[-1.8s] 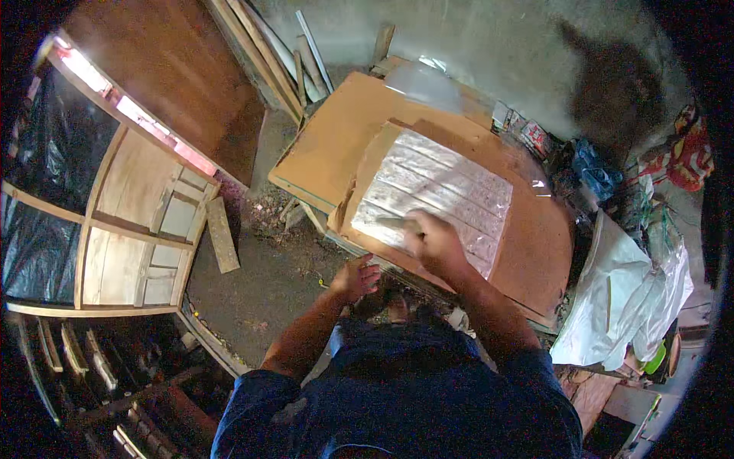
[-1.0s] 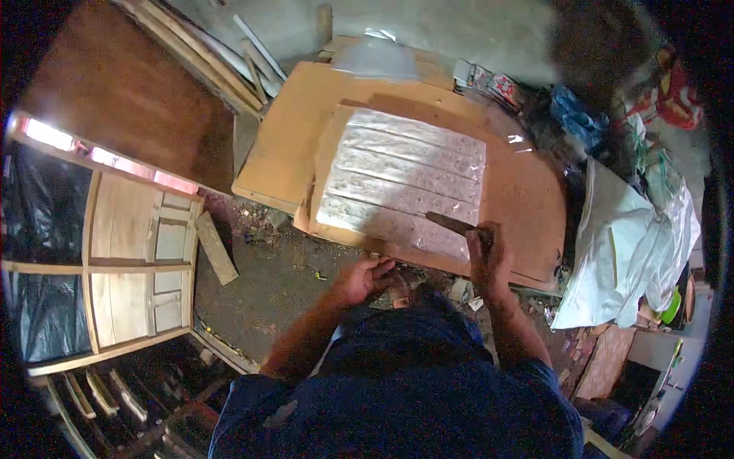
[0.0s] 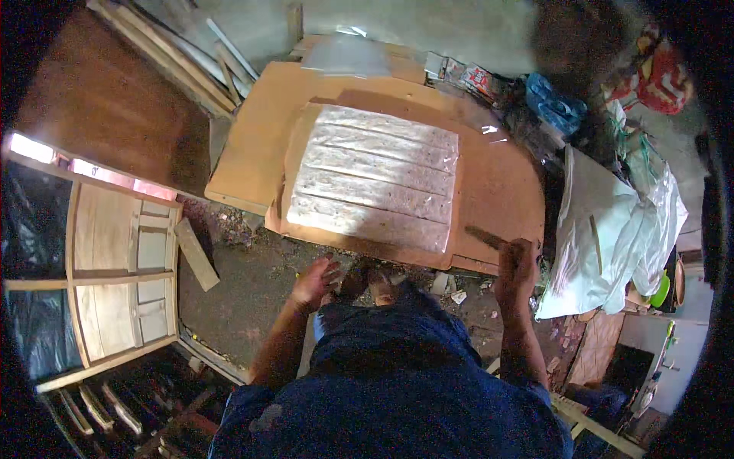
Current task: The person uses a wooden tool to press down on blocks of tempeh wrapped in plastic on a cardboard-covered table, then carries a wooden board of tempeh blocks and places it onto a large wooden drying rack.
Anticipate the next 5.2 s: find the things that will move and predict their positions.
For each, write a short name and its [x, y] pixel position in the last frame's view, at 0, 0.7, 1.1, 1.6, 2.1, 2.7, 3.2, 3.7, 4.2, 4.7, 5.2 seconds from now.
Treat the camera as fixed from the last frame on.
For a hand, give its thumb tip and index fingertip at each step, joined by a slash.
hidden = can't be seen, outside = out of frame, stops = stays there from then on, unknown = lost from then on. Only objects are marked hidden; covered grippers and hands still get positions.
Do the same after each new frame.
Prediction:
knife with wooden handle: [490, 239] [400, 206] [354, 193] [343, 209] [442, 230] [488, 232] [453, 194] [392, 188] [343, 168] [383, 175] [442, 205]
left hand: [324, 259]/[332, 254] [311, 277]/[316, 268] [317, 292]/[318, 280] [320, 292]/[317, 276] [326, 270]/[331, 262] [335, 276]/[332, 263] [328, 279]/[329, 266] [317, 278]/[326, 269] [321, 289]/[324, 278] [324, 289]/[324, 274] [333, 267]/[306, 244]
right hand: [502, 246]/[509, 243] [413, 212]/[422, 203] [369, 199]/[376, 182] [359, 206]/[365, 192] [459, 233]/[463, 231] [503, 239]/[509, 234] [467, 205]/[471, 200] [408, 188]/[415, 173] [352, 174]/[357, 161] [400, 175]/[404, 166] [464, 209]/[467, 205]

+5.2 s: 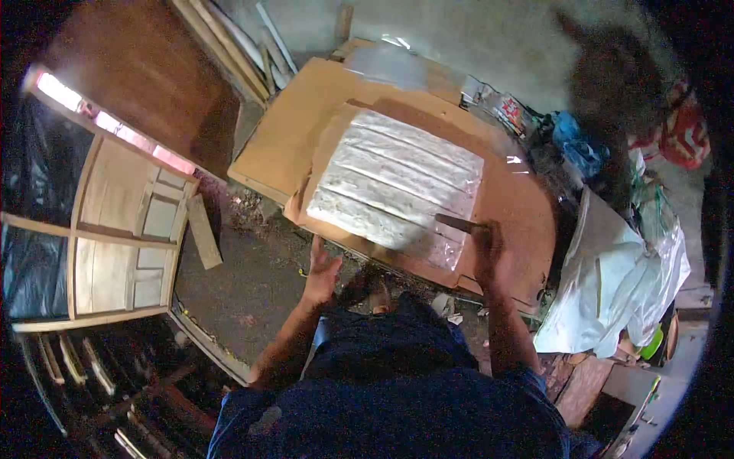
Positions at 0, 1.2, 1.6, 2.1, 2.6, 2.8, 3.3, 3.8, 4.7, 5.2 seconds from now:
knife with wooden handle: [459, 224] [463, 197] [430, 177] [384, 161] [385, 146] [436, 171] [470, 209] [516, 210] [433, 147] [401, 139]
left hand: [340, 265]/[318, 239] [335, 283]/[322, 248] [330, 281]/[306, 251] [319, 283]/[297, 258] [317, 281]/[298, 256] [319, 273]/[300, 248] [331, 263]/[311, 235] [329, 285]/[310, 258] [318, 287]/[321, 276] [312, 283]/[307, 270]
right hand: [479, 231]/[482, 228] [479, 207]/[484, 203] [444, 186]/[450, 175] [394, 163]/[400, 149] [400, 154]/[407, 145] [450, 178]/[456, 168] [487, 218]/[489, 218] [526, 223]/[527, 222] [439, 147]/[445, 139] [420, 135]/[426, 125]

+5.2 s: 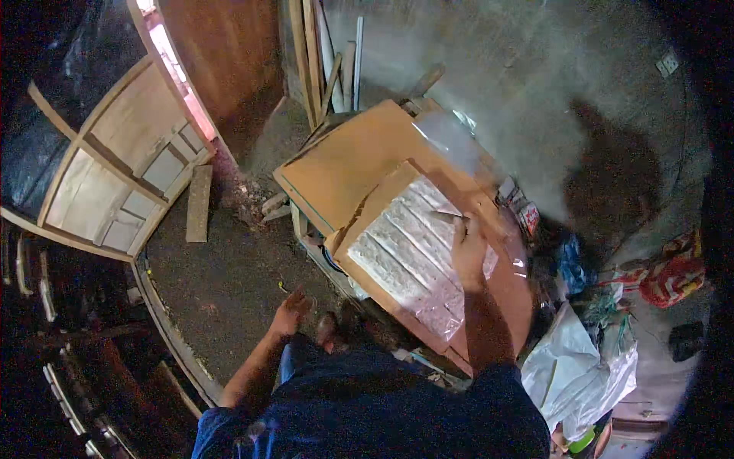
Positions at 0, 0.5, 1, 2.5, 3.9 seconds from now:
knife with wooden handle: [450, 218] [458, 204] [480, 267] [496, 240] [452, 195]
left hand: [307, 309]/[303, 294] [319, 315]/[316, 300] [347, 308]/[338, 281] [338, 312]/[320, 282] [318, 305]/[294, 281]
right hand: [467, 222]/[475, 215] [461, 213]/[470, 206] [491, 276]/[494, 273] [504, 246]/[510, 242] [460, 198]/[466, 193]

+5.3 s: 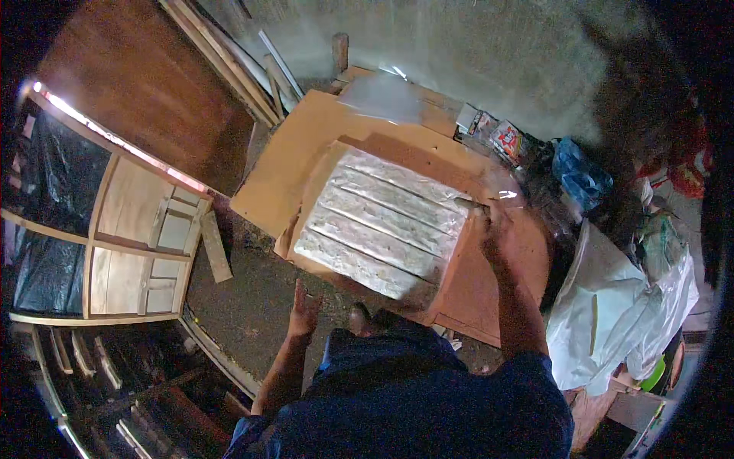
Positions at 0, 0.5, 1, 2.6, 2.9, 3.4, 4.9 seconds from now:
knife with wooden handle: [470, 205] [480, 188] [483, 259] [473, 264] [473, 264] [473, 264] [372, 251]
left hand: [322, 302]/[301, 282] [326, 301]/[303, 278] [340, 280]/[330, 243] [329, 267]/[341, 239] [335, 282]/[344, 248] [320, 268]/[290, 225] [376, 270]/[318, 265]
right hand: [492, 208]/[495, 202] [491, 196]/[498, 188] [486, 281]/[497, 273] [405, 297]/[419, 270] [376, 295]/[391, 266] [434, 311]/[457, 288] [395, 258]/[380, 248]

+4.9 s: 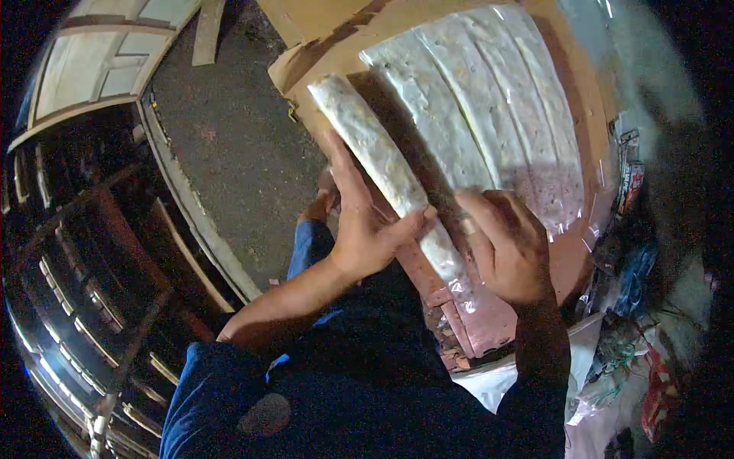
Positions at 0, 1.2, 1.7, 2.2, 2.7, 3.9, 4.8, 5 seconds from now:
knife with wooden handle: [461, 202] [455, 191] [476, 186] [470, 180] stops
left hand: [429, 215]/[333, 136] [421, 215]/[328, 139] [406, 196]/[335, 135] stops
right hand: [473, 224]/[466, 194] [452, 217]/[444, 189] [453, 204]/[444, 189] [463, 204]/[442, 183] [459, 206]/[445, 188] [464, 205]/[448, 188] [464, 201]/[447, 186] [469, 200]/[452, 186]

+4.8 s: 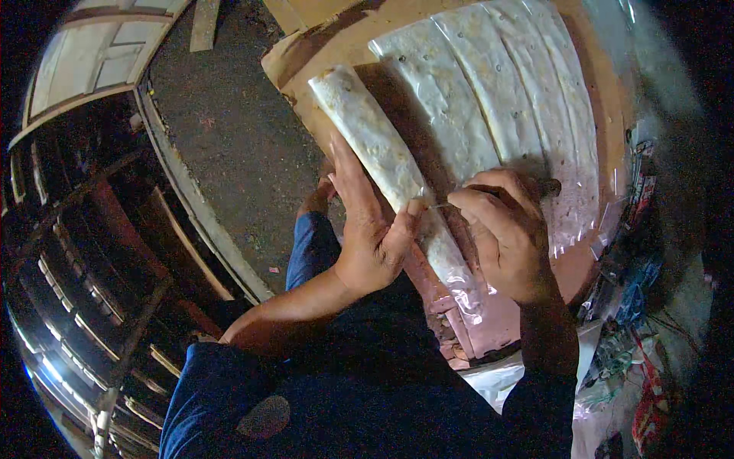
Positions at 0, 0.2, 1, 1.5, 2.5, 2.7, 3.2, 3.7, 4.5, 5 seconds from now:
knife with wooden handle: [482, 195] [484, 198] [486, 193] [490, 190] [481, 185] [482, 181] [481, 180] [491, 178] [438, 216] hidden
long plastic-wrapped tempeh strip: [404, 179] [405, 179] [404, 180] [404, 181] hidden hidden [409, 179] [408, 179] [390, 150] [404, 178]
right hand: [478, 213]/[460, 197] [483, 214]/[467, 199] [480, 213]/[461, 195] [493, 208]/[473, 189] [478, 209]/[461, 192] [477, 206]/[462, 192] [481, 201]/[463, 188] [492, 202]/[474, 189] [423, 216]/[437, 203] [479, 215]/[492, 216]

